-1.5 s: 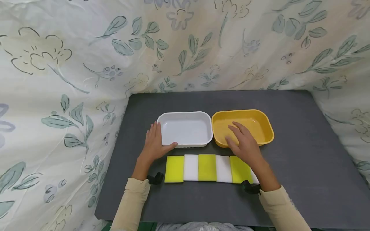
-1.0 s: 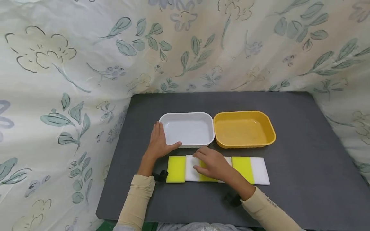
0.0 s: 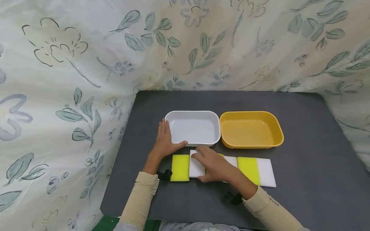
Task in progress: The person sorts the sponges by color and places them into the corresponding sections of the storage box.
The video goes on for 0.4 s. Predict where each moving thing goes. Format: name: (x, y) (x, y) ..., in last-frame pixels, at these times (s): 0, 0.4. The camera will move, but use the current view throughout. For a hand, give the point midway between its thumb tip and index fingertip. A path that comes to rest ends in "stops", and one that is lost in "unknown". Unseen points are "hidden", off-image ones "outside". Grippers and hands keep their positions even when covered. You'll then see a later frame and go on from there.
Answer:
white sponge: (197, 164) (197, 153)
right hand: (197, 167) (197, 156)

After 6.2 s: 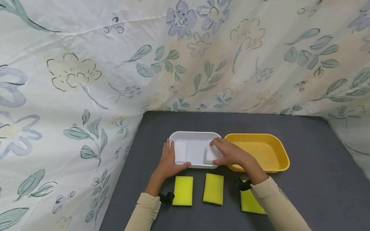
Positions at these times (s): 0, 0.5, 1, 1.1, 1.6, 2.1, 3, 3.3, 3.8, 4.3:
white sponge: (213, 155) (206, 153) (199, 154) (197, 153) (192, 152) stops
right hand: (213, 155) (205, 154) (199, 157) (198, 157) (192, 155) (193, 154) (256, 188) (263, 200) (268, 205) (274, 198)

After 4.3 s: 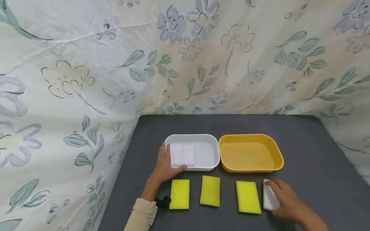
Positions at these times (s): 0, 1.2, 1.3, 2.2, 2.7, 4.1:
white sponge: (271, 196) (226, 172) (223, 169) (203, 156) stops
right hand: (270, 198) (225, 176) (220, 172) (201, 157) (200, 157) (267, 169)

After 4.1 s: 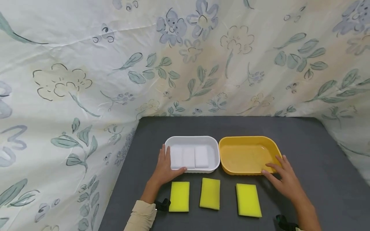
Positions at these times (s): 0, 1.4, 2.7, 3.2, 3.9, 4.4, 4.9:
yellow sponge: (179, 196) (182, 195) (222, 183) (236, 167) (236, 159) (234, 158) (233, 157)
left hand: (177, 158) (187, 199) (225, 187) (239, 168) (236, 164) stops

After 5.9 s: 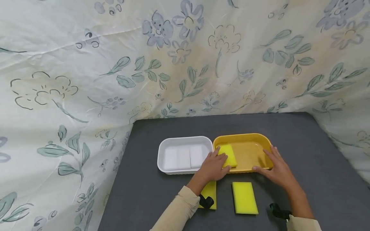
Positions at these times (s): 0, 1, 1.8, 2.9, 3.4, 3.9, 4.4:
yellow sponge: (209, 194) (209, 194) (212, 197) (249, 165) (251, 154) (253, 152) (243, 151)
left hand: (231, 162) (222, 190) (214, 197) (250, 165) (253, 156) (254, 163) (253, 163)

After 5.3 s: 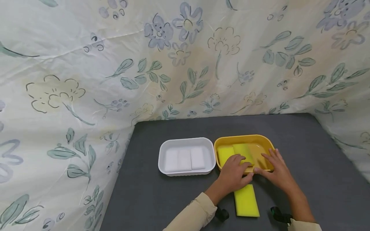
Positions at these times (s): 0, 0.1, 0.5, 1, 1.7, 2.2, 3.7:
yellow sponge: (246, 201) (246, 201) (248, 201) (247, 200) (254, 198) (250, 163) (263, 155)
left hand: (253, 170) (254, 173) (254, 205) (250, 209) (256, 206) (253, 169) (267, 158)

